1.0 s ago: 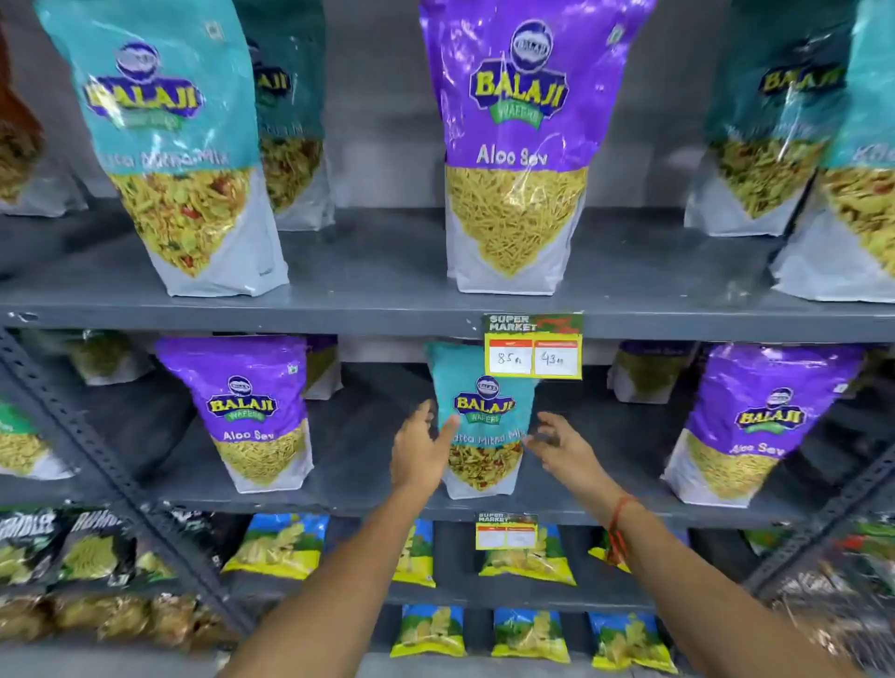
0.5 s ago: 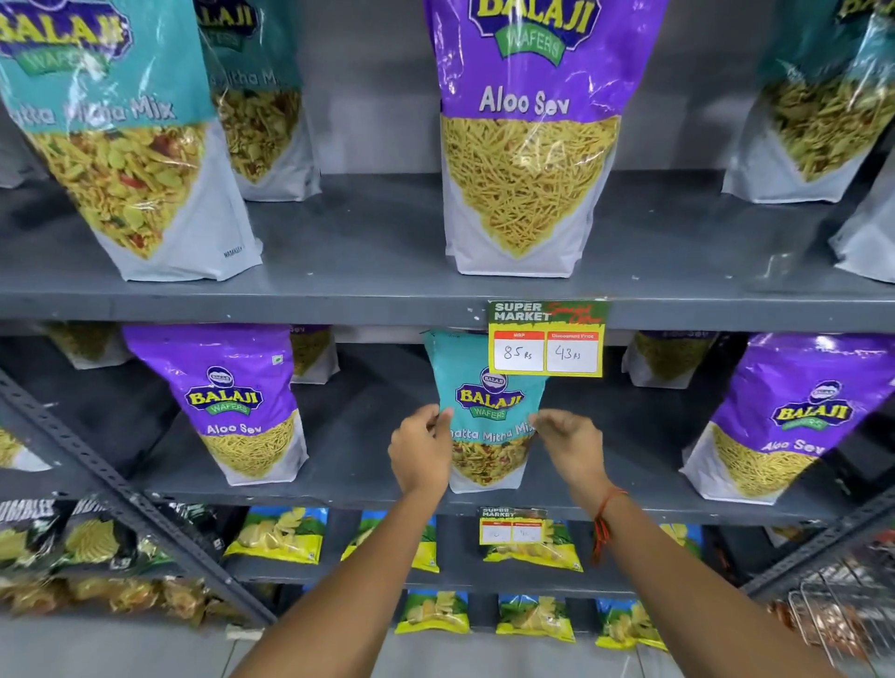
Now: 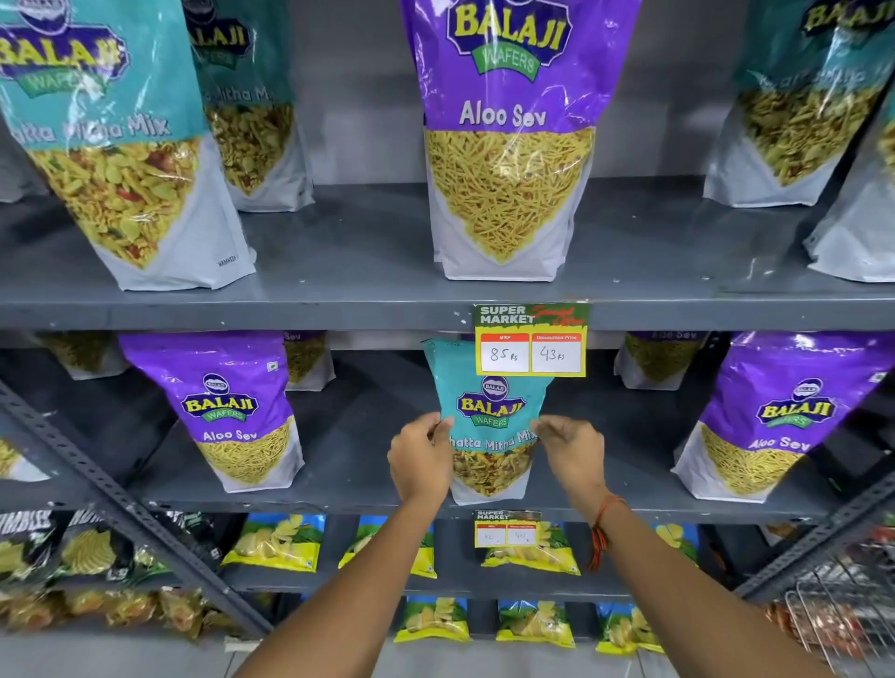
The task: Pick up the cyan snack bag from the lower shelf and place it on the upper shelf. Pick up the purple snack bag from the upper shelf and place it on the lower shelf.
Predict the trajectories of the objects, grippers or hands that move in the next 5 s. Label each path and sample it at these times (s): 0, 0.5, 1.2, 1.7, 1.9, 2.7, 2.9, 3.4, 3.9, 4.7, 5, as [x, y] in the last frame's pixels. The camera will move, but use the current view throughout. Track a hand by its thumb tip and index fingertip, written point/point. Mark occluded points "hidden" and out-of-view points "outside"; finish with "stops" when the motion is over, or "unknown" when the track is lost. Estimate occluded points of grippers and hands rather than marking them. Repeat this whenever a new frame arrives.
cyan Balaji Khatta Mitha Mix snack bag: [489, 421] [444, 485] [300, 104] [307, 127] stops
purple Balaji Aloo Sev snack bag: [509, 117] [509, 117] [509, 117] [509, 117] [509, 117] [517, 95] [525, 95] [657, 99] [504, 464] [462, 414] [459, 422]
left hand: [445, 416]/[445, 434] [387, 484]/[394, 504] [144, 20]/[142, 60] [193, 58]/[221, 106] [197, 74]/[205, 80] [436, 96]/[414, 103] [445, 99]/[467, 124] [548, 100]/[561, 174] [416, 486]/[410, 545] [426, 418]/[425, 413] [426, 428]/[424, 423]
right hand: [538, 422]/[529, 430] [504, 468]/[506, 499] [410, 50]/[401, 56] [375, 93]/[366, 99] [374, 94]/[362, 93] [585, 107]/[571, 131] [592, 97]/[598, 174] [780, 107]/[740, 207] [594, 464]/[575, 482] [509, 421]/[508, 428] [507, 430]/[503, 429]

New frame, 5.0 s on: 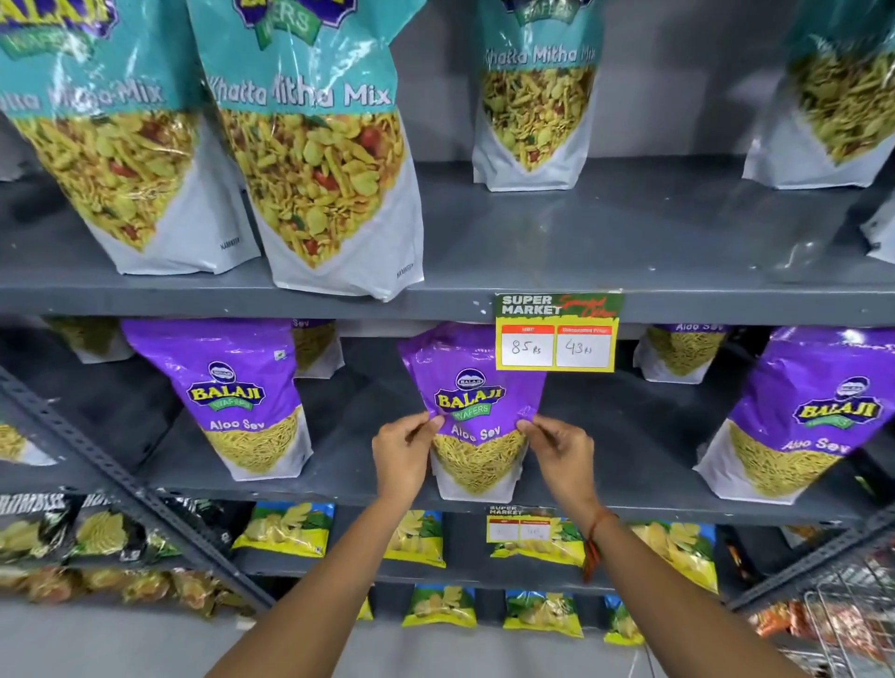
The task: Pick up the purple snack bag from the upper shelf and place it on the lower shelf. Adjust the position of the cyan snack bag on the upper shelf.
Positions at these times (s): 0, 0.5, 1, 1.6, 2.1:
cyan Balaji Khatta Mitha Mix snack bag: [316, 115] [316, 115] [316, 115] [316, 115] [341, 86]
purple Balaji Aloo Sev snack bag: [473, 415] [479, 420] [514, 415] [526, 495] [526, 495]
left hand: [438, 421]/[436, 416] [459, 490]/[444, 460] [497, 477]/[477, 448] [290, 285]/[268, 263] [322, 215]/[301, 217]
right hand: [523, 425]/[518, 424] [491, 495]/[506, 448] [531, 483]/[544, 443] [471, 430]/[470, 387] [366, 258]/[417, 216]

